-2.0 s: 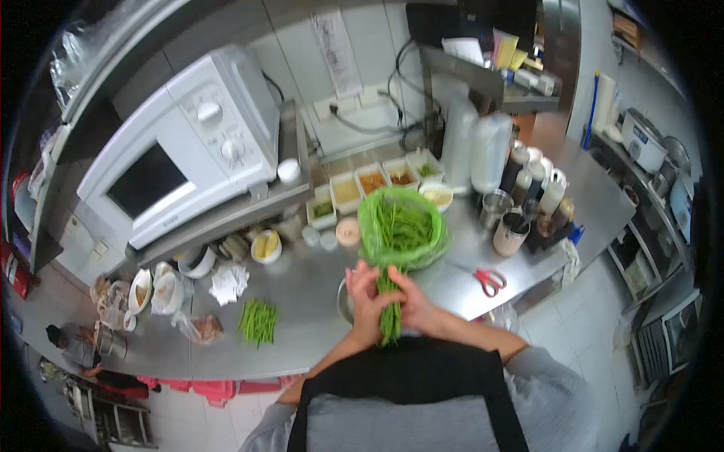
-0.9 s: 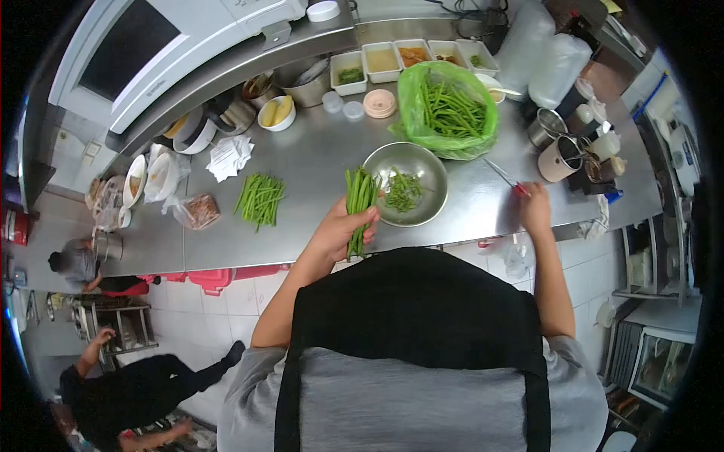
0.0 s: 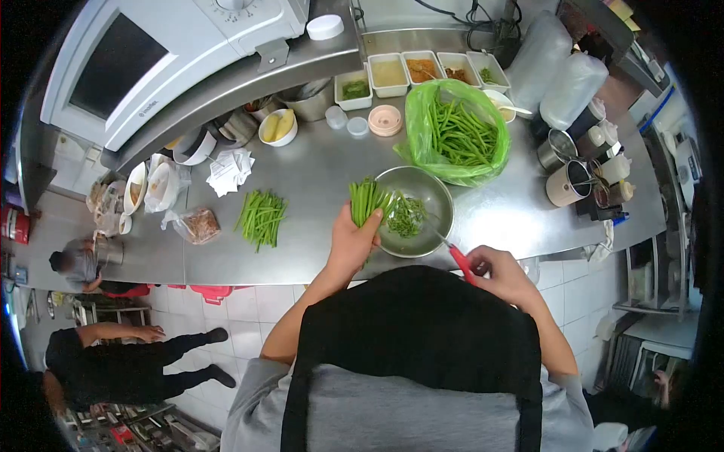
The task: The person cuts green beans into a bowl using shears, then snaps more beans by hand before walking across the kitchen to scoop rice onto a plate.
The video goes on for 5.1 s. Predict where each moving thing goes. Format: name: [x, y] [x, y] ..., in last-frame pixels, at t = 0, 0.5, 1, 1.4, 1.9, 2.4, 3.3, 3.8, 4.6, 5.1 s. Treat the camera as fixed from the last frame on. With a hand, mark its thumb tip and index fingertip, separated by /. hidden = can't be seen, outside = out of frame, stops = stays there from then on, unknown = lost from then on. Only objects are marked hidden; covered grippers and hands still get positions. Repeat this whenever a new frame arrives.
bunch of green beans: [365, 203] [378, 211] [366, 206] [374, 210] [370, 208] [378, 210] [372, 217] [380, 219] [377, 224] [386, 231]
red-handled shears: [451, 249] [429, 240] [432, 239] [436, 245] [437, 245] [432, 239] [443, 246] [439, 243] [449, 246] [437, 245]
left hand: [380, 212]/[373, 206] [386, 220]/[378, 213] [378, 211]/[375, 211] [384, 216]/[375, 213] [382, 214]/[376, 208] [389, 220]/[383, 212] [384, 215]/[383, 219] [393, 221]/[390, 226] [389, 225]/[389, 228] [401, 236]/[399, 235]
right hand: [468, 279]/[470, 266] [439, 262]/[445, 261] [443, 264]/[446, 260] [447, 267]/[451, 267] [446, 266]/[451, 266] [441, 257]/[448, 262] [458, 271]/[461, 265] [450, 264]/[457, 266] [468, 271]/[471, 266] [452, 275]/[460, 260]

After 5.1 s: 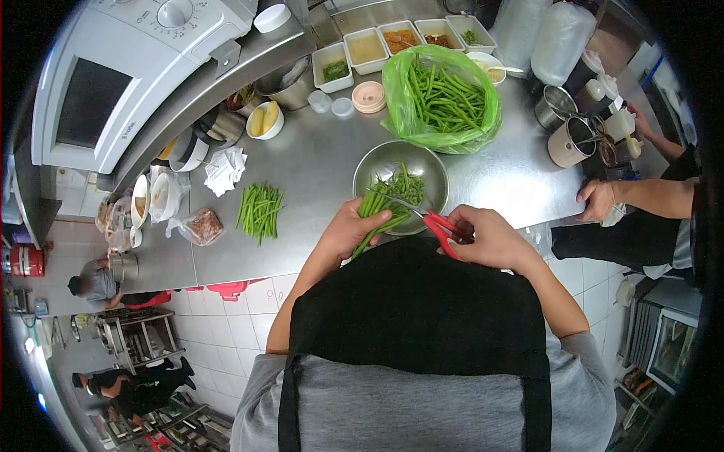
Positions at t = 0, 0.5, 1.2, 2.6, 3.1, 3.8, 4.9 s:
bunch of green beans: [374, 210] [386, 208] [385, 206] [344, 200] [381, 200] [390, 215] [381, 176]
red-handled shears: [429, 219] [429, 212] [452, 211] [514, 189] [508, 191] stops
left hand: [390, 213]/[390, 212] [397, 219]/[396, 217] [390, 220]/[392, 209] [366, 211]/[356, 185] [401, 204]/[403, 185] [405, 222]/[418, 202] [400, 177]/[384, 164]
right hand: [447, 250]/[455, 233] [441, 239]/[448, 234] [464, 235]/[473, 234] [532, 205]/[531, 192] [408, 161]/[386, 148] [389, 200]/[362, 168] [388, 156]/[357, 168]

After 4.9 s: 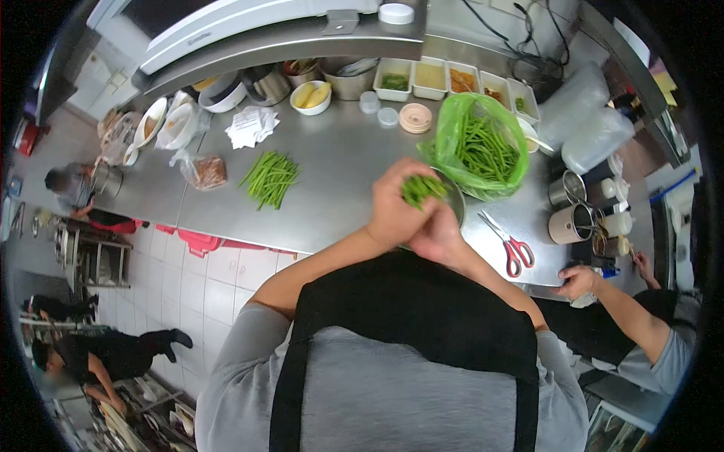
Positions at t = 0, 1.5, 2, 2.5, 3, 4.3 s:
bunch of green beans: [421, 190] [411, 179] [367, 158] [393, 187] [391, 181] [431, 183]
left hand: [439, 196]/[432, 180] [433, 167]/[419, 164] [370, 133]/[368, 142] [389, 155]/[394, 164] [397, 160]/[391, 154] [454, 189]/[439, 159]
right hand: [431, 175]/[399, 174] [441, 186]/[420, 180] [433, 213]/[431, 207] [436, 161]/[435, 159] [424, 195]/[421, 193] [442, 179]/[429, 168]

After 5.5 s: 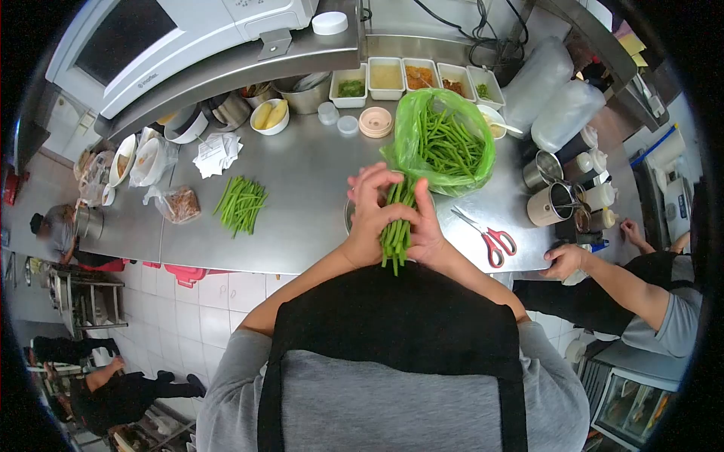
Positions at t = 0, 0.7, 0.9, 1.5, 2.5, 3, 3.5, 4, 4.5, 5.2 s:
bunch of green beans: [397, 224] [385, 226] [377, 217] [357, 209] [363, 207] [370, 207] [371, 214] [364, 219] [365, 218] [372, 229]
red-handled shears: [488, 236] [488, 236] [488, 236] [506, 246] [415, 243] [414, 239] [423, 248] [431, 246] [424, 247] [414, 242]
left hand: [415, 229]/[412, 216] [396, 252]/[395, 197] [387, 233]/[391, 211] [366, 210]/[366, 214] [375, 216]/[371, 214] [380, 220]/[373, 216] [379, 225]/[372, 224] [369, 213]/[370, 229] [369, 214]/[371, 230] [380, 230]/[377, 244]
right hand: [422, 178]/[372, 179] [370, 209]/[384, 196] [422, 219]/[430, 197] [505, 265]/[507, 261] [421, 265]/[429, 265] [419, 260]/[428, 264] [432, 268]/[439, 269] [439, 270]/[443, 264] [436, 268]/[437, 264] [423, 264]/[432, 265]

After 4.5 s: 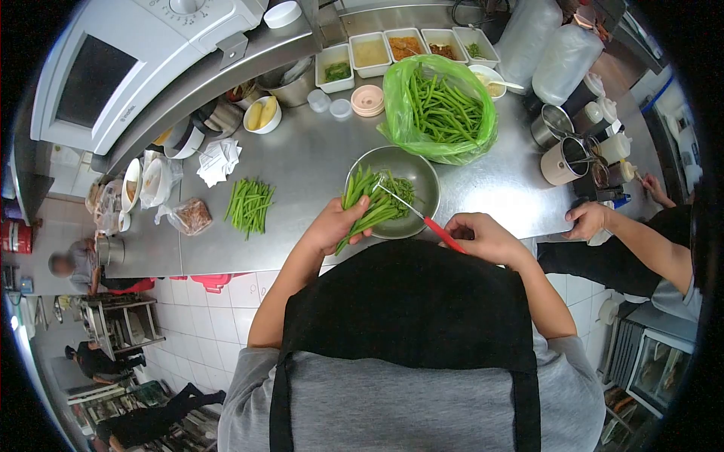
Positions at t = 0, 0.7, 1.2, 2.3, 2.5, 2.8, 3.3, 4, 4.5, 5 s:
bunch of green beans: [365, 201] [376, 211] [373, 214] [377, 200] [376, 200] [375, 221] [378, 226] [386, 220] [398, 223] [220, 185]
red-handled shears: [431, 224] [420, 220] [427, 222] [437, 221] [442, 221] [435, 226] [455, 223] [440, 233] [439, 226] [466, 206]
left hand: [368, 197]/[374, 213] [382, 211]/[383, 226] [378, 209]/[377, 226] [377, 208]/[364, 207] [378, 209]/[366, 211] [386, 221]/[380, 233] [388, 229]/[381, 239] [401, 220]/[392, 227] [416, 224]/[405, 232] [248, 193]/[234, 178]
right hand: [446, 244]/[448, 239] [432, 242]/[443, 241] [440, 241]/[449, 241] [450, 243]/[458, 241] [458, 247]/[463, 243] [460, 249]/[460, 243] [471, 248]/[475, 247] [468, 257]/[473, 251] [463, 248]/[473, 245] [491, 229]/[500, 226]

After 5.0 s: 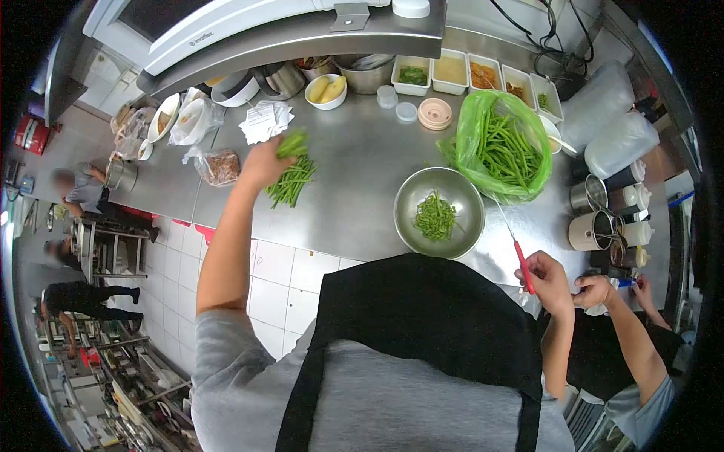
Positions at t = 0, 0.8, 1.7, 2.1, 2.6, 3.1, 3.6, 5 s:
bunch of green beans: [290, 147] [300, 163] stops
red-handled shears: [518, 249] [557, 241] [557, 241] [557, 241] [557, 241] [557, 241] [557, 241] hidden
green plastic bag of beans: [502, 147] [502, 147] [499, 144] [495, 152] [510, 160] [511, 161] [514, 158] [521, 143]
steel bowl with bean trimmings: [439, 214] [439, 214] [439, 214] [439, 214] [439, 214] [439, 214] [426, 203] [459, 208]
left hand: [296, 163]/[285, 144] [346, 131]/[328, 111] [476, 125]/[492, 124] [469, 133]/[477, 136] [466, 170]/[473, 167] [462, 208]/[486, 195] [391, 193]/[391, 161] [499, 103]/[501, 87]
right hand: [518, 273]/[526, 272] [557, 221]/[568, 210] [549, 165]/[549, 154] [544, 182]/[545, 171] [536, 210]/[540, 200] [505, 180]/[511, 162] [520, 190]/[522, 159] [511, 113]/[525, 107]

